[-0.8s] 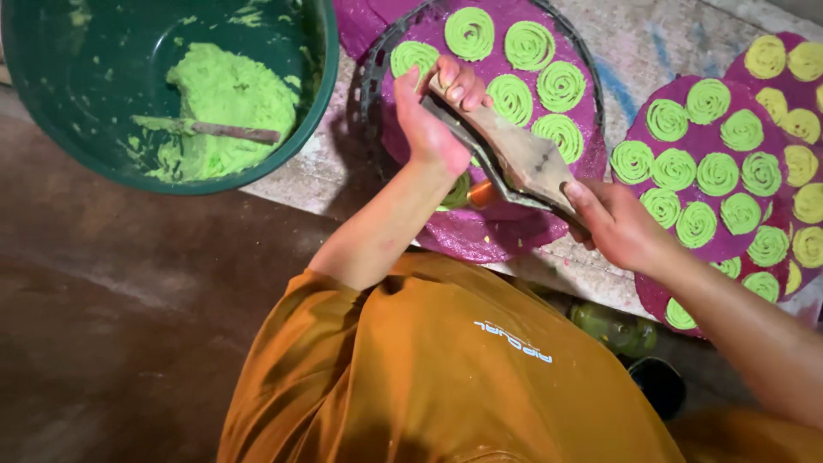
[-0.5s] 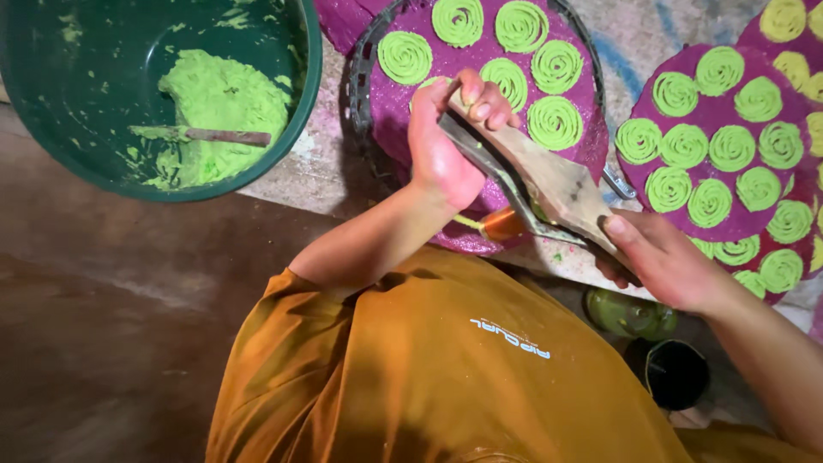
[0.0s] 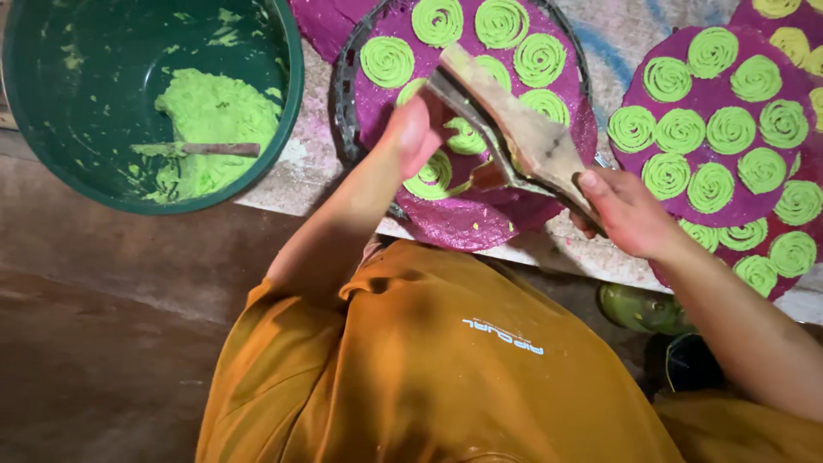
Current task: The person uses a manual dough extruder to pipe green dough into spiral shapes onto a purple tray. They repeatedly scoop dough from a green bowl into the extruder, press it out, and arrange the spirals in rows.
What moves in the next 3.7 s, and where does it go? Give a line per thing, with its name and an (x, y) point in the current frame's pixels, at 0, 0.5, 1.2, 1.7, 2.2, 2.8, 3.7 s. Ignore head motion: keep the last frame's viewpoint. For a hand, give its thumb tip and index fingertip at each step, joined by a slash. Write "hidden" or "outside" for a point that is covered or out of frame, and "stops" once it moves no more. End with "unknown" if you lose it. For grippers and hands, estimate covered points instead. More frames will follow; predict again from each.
wooden dough extruder with copper nozzle: (525, 148) (543, 102) (630, 156) outside outside stops
purple round sheet with green dough spirals: (468, 105) (468, 105) (468, 105) (468, 105) (468, 105) (458, 104) (496, 111)
left hand: (443, 83)/(481, 75) (460, 131)/(464, 111) (411, 155)/(431, 137) (355, 149)/(351, 122) (378, 130)/(363, 93) (391, 101)/(372, 43) (404, 111)/(377, 63)
right hand: (582, 174)/(576, 212) (583, 140)/(560, 168) (651, 215)/(591, 208) (617, 9)/(640, 11) (587, 26)/(602, 9) (552, 50)/(571, 39) (619, 47)/(625, 54)

